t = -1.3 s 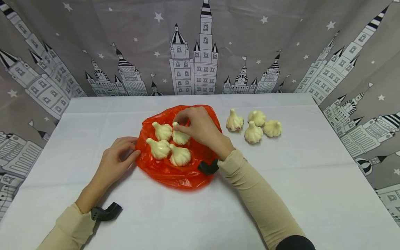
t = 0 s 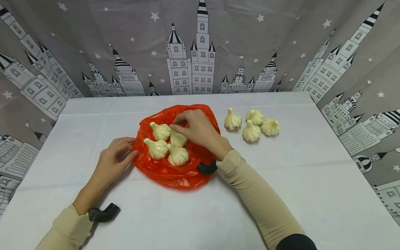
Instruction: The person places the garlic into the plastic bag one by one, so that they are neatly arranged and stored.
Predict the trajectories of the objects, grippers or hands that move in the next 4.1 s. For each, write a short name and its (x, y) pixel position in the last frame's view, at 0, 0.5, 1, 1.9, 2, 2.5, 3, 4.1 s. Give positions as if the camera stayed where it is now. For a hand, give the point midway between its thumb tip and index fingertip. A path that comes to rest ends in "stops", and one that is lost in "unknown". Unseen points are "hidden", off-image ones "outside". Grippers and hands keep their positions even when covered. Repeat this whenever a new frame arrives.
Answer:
right hand: (164, 127) (172, 126) (197, 124) (249, 113) (248, 113) (242, 121) (241, 122) (241, 119)

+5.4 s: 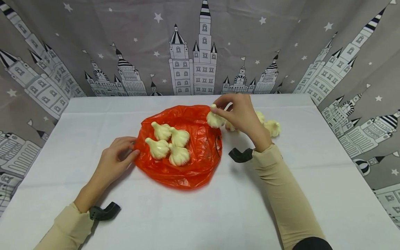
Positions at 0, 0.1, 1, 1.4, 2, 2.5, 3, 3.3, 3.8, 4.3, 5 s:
white garlic bulb: (216, 118) (213, 117) (185, 119) (182, 121) stops
right hand: (205, 109) (203, 108) (173, 109) (170, 112) (169, 118) (171, 116) (181, 114) (198, 108) (221, 104) (221, 111) (221, 111)

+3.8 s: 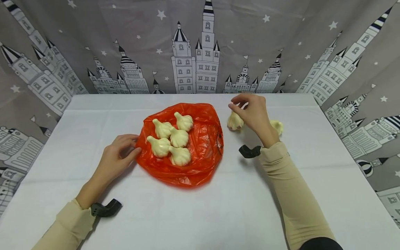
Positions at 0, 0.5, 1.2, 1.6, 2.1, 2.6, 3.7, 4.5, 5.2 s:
white garlic bulb with purplish base: (235, 122) (235, 122) (232, 121) (231, 121) (235, 111) (221, 110) (199, 127) stops
right hand: (223, 103) (223, 110) (223, 110) (221, 110) (226, 99) (212, 99) (186, 118) (187, 115) (209, 110)

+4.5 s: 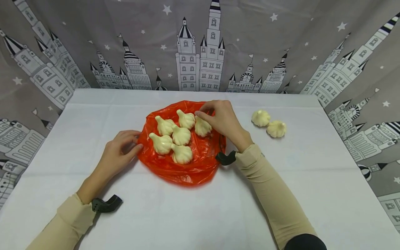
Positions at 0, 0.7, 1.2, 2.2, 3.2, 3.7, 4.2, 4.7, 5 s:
right hand: (190, 114) (213, 109) (237, 109) (281, 114) (272, 126) (271, 126) (265, 128) (265, 126) (268, 123)

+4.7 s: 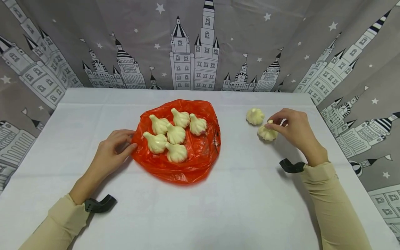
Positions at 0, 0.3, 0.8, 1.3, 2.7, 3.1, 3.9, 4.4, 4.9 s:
white garlic bulb: (267, 132) (269, 128) (258, 128) (235, 129) (198, 140) stops
right hand: (260, 124) (262, 121) (250, 120) (226, 122) (184, 134) (184, 131) (184, 130) (190, 122) (209, 113)

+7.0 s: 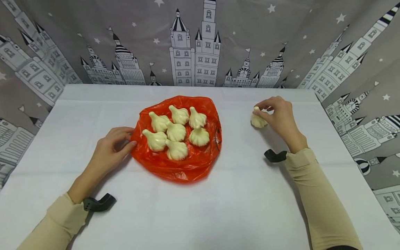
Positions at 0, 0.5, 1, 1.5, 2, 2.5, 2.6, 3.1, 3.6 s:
white garlic bulb: (259, 119) (257, 117) (240, 124) (216, 136) (206, 148) (199, 157) (198, 158) (197, 155) (198, 154)
right hand: (247, 110) (247, 108) (228, 115) (208, 125) (196, 137) (186, 147) (185, 148) (184, 145) (191, 131)

